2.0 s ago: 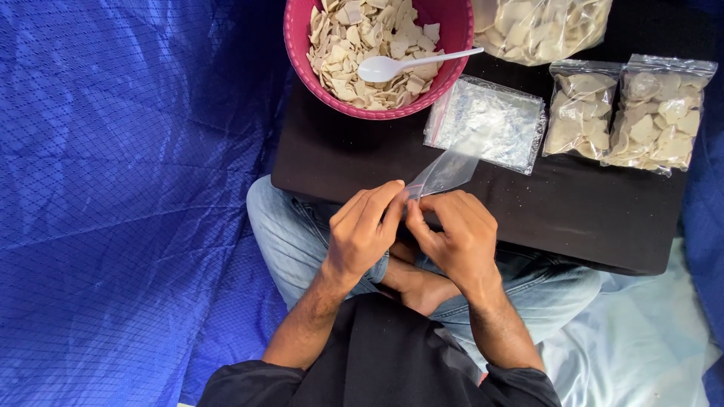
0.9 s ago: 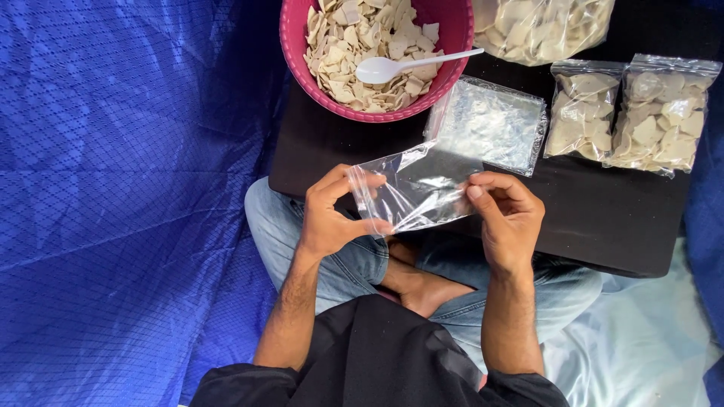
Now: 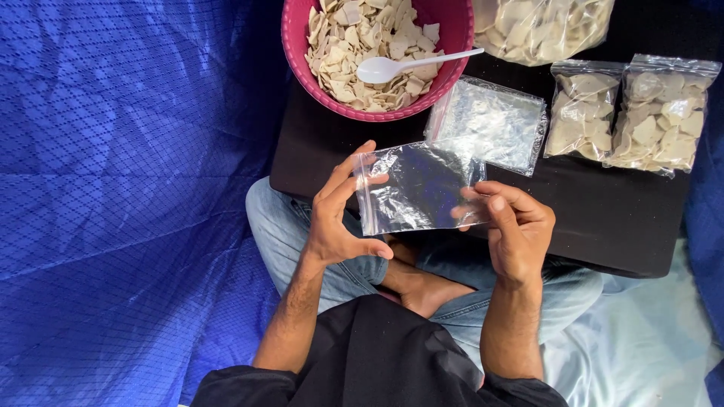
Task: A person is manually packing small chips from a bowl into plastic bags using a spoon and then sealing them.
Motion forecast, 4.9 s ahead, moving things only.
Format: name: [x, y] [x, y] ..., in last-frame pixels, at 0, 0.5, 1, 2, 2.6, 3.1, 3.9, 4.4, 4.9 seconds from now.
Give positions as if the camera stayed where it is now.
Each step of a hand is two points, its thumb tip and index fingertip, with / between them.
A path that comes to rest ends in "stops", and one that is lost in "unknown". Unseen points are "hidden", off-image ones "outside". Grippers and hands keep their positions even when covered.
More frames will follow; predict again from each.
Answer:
small clear zip bag: [421, 188] [423, 188] [428, 189] [420, 188] [409, 192] [372, 176] [317, 103] [363, 122] [378, 164]
white plastic spoon: [412, 62] [412, 62] [412, 62] [412, 62] [412, 62] [412, 62] [437, 69] [392, 185] [388, 183]
left hand: [401, 258]/[390, 177] [409, 245]/[390, 179] [413, 234]/[388, 172] [382, 203]/[366, 200] [360, 191]/[351, 186] [329, 181]/[317, 172] [311, 164]/[334, 144] [366, 177]/[372, 148] [403, 204]/[396, 146]
right hand: [494, 199]/[482, 189] [502, 202]/[485, 192] [506, 200]/[490, 192] [489, 193]/[481, 182] [458, 192]/[460, 184] [496, 131]/[499, 119] [484, 98]/[489, 86] [427, 213]/[426, 203] [420, 209]/[423, 202]

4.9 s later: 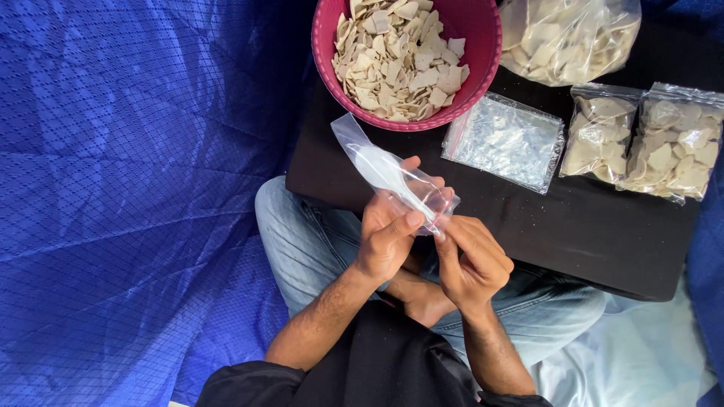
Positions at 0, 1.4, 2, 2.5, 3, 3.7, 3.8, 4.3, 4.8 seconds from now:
small clear zip bag: [395, 177] [374, 181] [357, 202] [360, 190] [354, 178] [362, 185] [361, 182] [368, 181] [353, 182]
white plastic spoon: [411, 198] [382, 210] [372, 208] [377, 204] [400, 199] [389, 204] [391, 196] [411, 201] [403, 213]
left hand: [418, 219]/[412, 161] [348, 184]/[355, 148] [312, 186]/[348, 149] [321, 182]/[335, 167] [313, 174]/[319, 166] [388, 229]/[348, 140] [388, 222]/[357, 138] [397, 211]/[361, 134] [362, 214]/[357, 133]
right hand: [435, 225]/[438, 218] [401, 233]/[392, 220] [410, 217]/[391, 216] [408, 212]/[396, 217] [432, 207]/[416, 215] [414, 221]/[419, 219] [425, 214]/[421, 218] [436, 221]/[435, 222] [429, 240]/[430, 233]

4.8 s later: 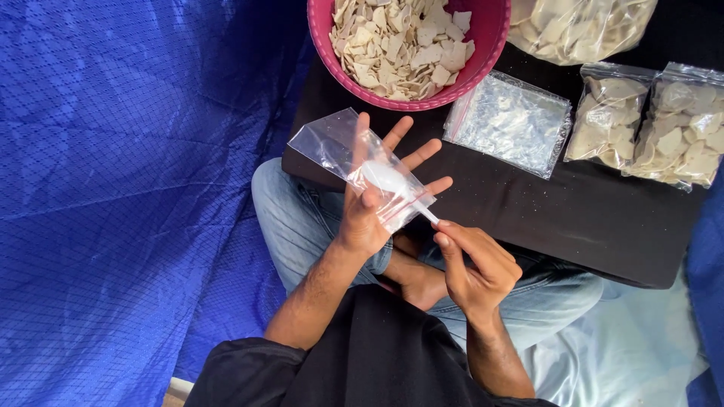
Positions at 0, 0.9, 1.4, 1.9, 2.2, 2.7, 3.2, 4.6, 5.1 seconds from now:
small clear zip bag: [361, 166] [368, 147] [376, 147] [387, 148] [386, 148] [401, 159] [376, 163] [391, 200] [391, 195]
white plastic spoon: [414, 202] [413, 202] [409, 212] [408, 215] [404, 216] [420, 194] [422, 191] [426, 216] [419, 222]
left hand: [369, 201]/[366, 112] [379, 193]/[360, 112] [388, 191]/[363, 114] [399, 187]/[373, 117] [400, 190]/[373, 117] [416, 198]/[374, 123] [426, 247]/[330, 149] [423, 218]/[420, 172] [421, 225]/[420, 159]
right hand: [440, 230]/[441, 224] [448, 240]/[449, 232] [428, 245]/[427, 245] [430, 253]/[430, 248] [429, 252]/[428, 247] [435, 231]/[438, 225] [448, 220]/[454, 213] [437, 223]/[442, 214] [438, 267]/[423, 247]

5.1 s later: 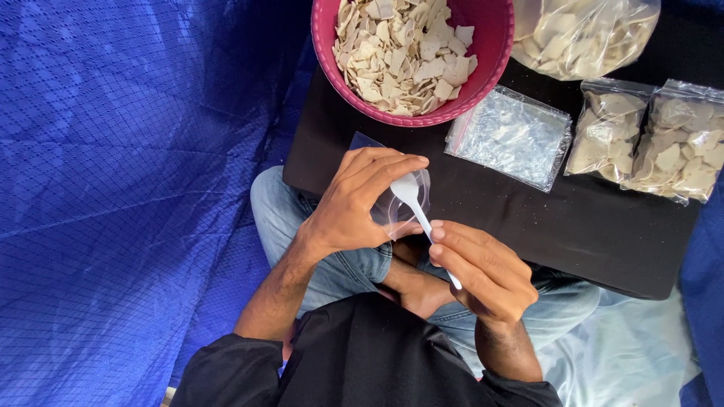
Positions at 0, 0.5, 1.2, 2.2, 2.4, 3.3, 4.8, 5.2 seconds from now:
small clear zip bag: [396, 198] [390, 207] [384, 212] [389, 177] [391, 177] [392, 179] [407, 236] [409, 227]
white plastic spoon: [425, 225] [430, 232] [450, 222] [440, 212] [446, 218] [475, 224] [474, 255] [489, 246]
left hand: [425, 228]/[425, 162] [405, 263]/[420, 170] [391, 262]/[403, 198] [374, 172]/[383, 187] [375, 170]/[390, 187] [387, 179]/[398, 189] [423, 244]/[429, 214] [427, 241]/[425, 212]
right hand: [445, 270]/[429, 250] [448, 278]/[440, 262] [470, 242]/[460, 235] [458, 239]/[454, 230] [473, 247]/[467, 238] [432, 192]/[434, 190] [444, 223]/[443, 209] [431, 231]/[439, 215]

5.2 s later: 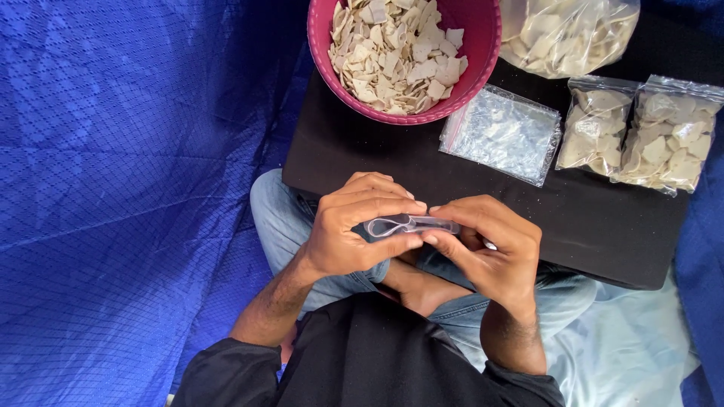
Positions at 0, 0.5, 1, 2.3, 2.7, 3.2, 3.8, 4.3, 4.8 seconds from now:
small clear zip bag: [405, 226] [403, 218] [401, 224] [404, 222] [374, 211] [368, 169] [362, 150] [367, 147] [361, 146]
white plastic spoon: [484, 242] [485, 247] [484, 248] [506, 243] [561, 193] [464, 33] [477, 60] [452, 69] [448, 72]
left hand: [423, 239]/[420, 211] [418, 226]/[410, 218] [411, 219]/[407, 218] [417, 265]/[412, 190] [401, 230]/[388, 190] [393, 192]/[365, 135] [394, 177]/[348, 108] [393, 181]/[364, 124] [373, 172]/[363, 172]
right hand: [426, 230]/[434, 213] [431, 221]/[433, 217] [428, 226]/[432, 219] [448, 220]/[453, 221] [524, 212]/[541, 152] [476, 13]/[456, 6] [490, 63]/[485, 57] [470, 69]/[464, 64] [471, 62]/[459, 68]

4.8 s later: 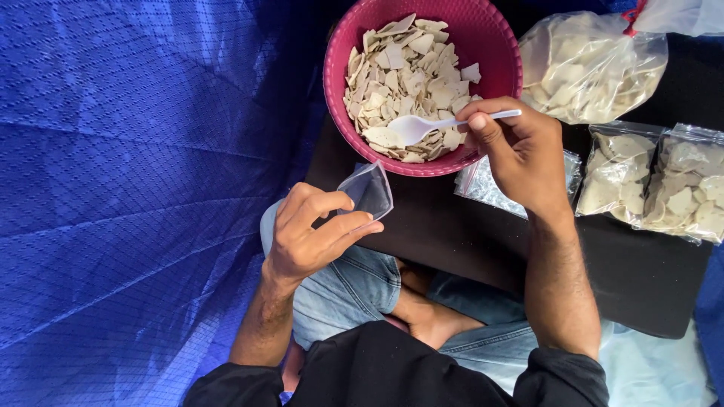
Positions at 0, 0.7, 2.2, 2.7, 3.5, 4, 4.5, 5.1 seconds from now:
small clear zip bag: [365, 193] [350, 192] [368, 199] [370, 194] [360, 193] [352, 190] [344, 183] [375, 186]
white plastic spoon: [448, 122] [465, 125] [462, 109] [455, 110] [461, 119] [462, 124] [473, 123] [390, 179]
left hand: [378, 218]/[368, 218] [351, 215]/[360, 212] [354, 207]/[358, 209] [361, 208]/[357, 207] [370, 211]/[366, 210] [364, 203]/[366, 205] [349, 197]/[363, 199] [374, 215]/[380, 210]
right hand: [470, 115]/[459, 118] [524, 109]/[500, 113] [484, 105]/[482, 99] [471, 106]/[465, 106] [491, 114]/[481, 113] [491, 121]/[481, 119] [515, 122]/[509, 120] [407, 202]/[401, 185]

